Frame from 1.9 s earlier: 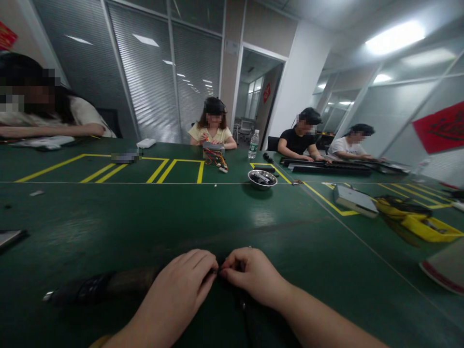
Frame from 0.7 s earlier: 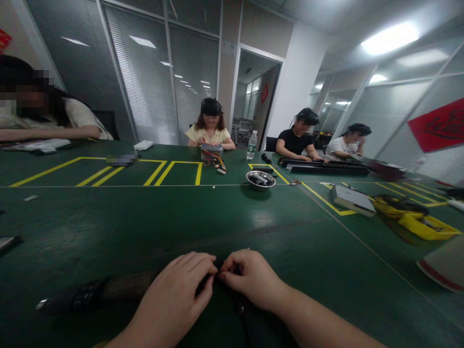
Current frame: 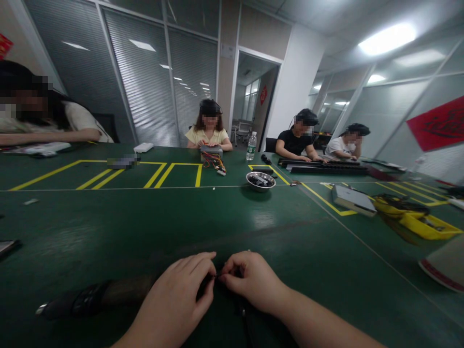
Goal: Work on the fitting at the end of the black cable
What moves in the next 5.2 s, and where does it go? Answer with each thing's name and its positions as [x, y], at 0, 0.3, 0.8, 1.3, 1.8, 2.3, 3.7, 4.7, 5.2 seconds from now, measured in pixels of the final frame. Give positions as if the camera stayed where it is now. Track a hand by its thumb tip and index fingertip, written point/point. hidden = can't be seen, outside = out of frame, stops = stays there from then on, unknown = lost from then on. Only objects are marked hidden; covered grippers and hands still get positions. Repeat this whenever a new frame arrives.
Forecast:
left hand: [207, 282]/[212, 278] [208, 282]/[213, 280] [210, 283]/[215, 277] [210, 280]/[215, 278] [210, 280]/[213, 277] [206, 281]/[215, 277] [208, 281]/[215, 279] [209, 281]/[217, 275] [203, 284]/[220, 269]

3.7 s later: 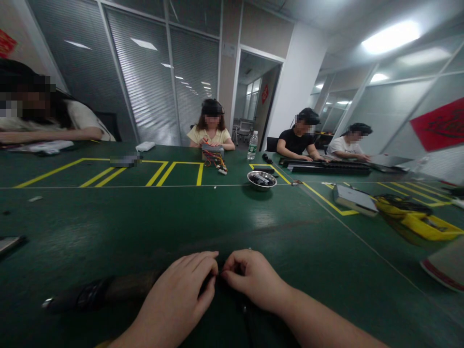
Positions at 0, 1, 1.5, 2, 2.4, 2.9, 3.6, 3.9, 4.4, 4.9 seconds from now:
left hand: [210, 279]/[216, 277] [211, 279]/[218, 273] [204, 282]/[221, 268] [208, 277]/[214, 272] [209, 280]/[215, 276] stops

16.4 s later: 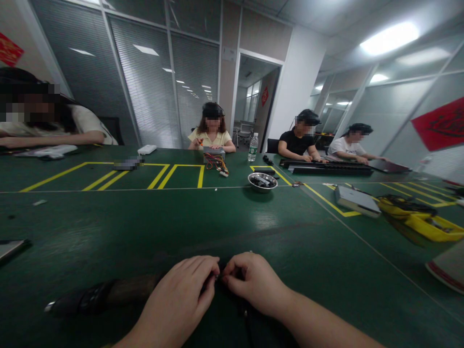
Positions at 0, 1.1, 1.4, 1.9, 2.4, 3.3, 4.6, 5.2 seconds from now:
black cable end fitting: [220, 277] [219, 278] [221, 278] [219, 276] [217, 275] [219, 259] [219, 252] [220, 264]
left hand: [210, 279]/[217, 275] [211, 284]/[219, 275] [210, 283]/[218, 279] [209, 282]/[217, 272] [207, 282]/[213, 278] [209, 266]/[219, 262] [215, 259]/[219, 258] [214, 264]/[218, 264]
right hand: [227, 281]/[225, 281] [226, 282]/[225, 283] [227, 281]/[225, 282] [226, 280]/[224, 281] [224, 281]/[222, 279] [220, 264]/[221, 263] [220, 253]/[224, 251] [222, 270]/[224, 263]

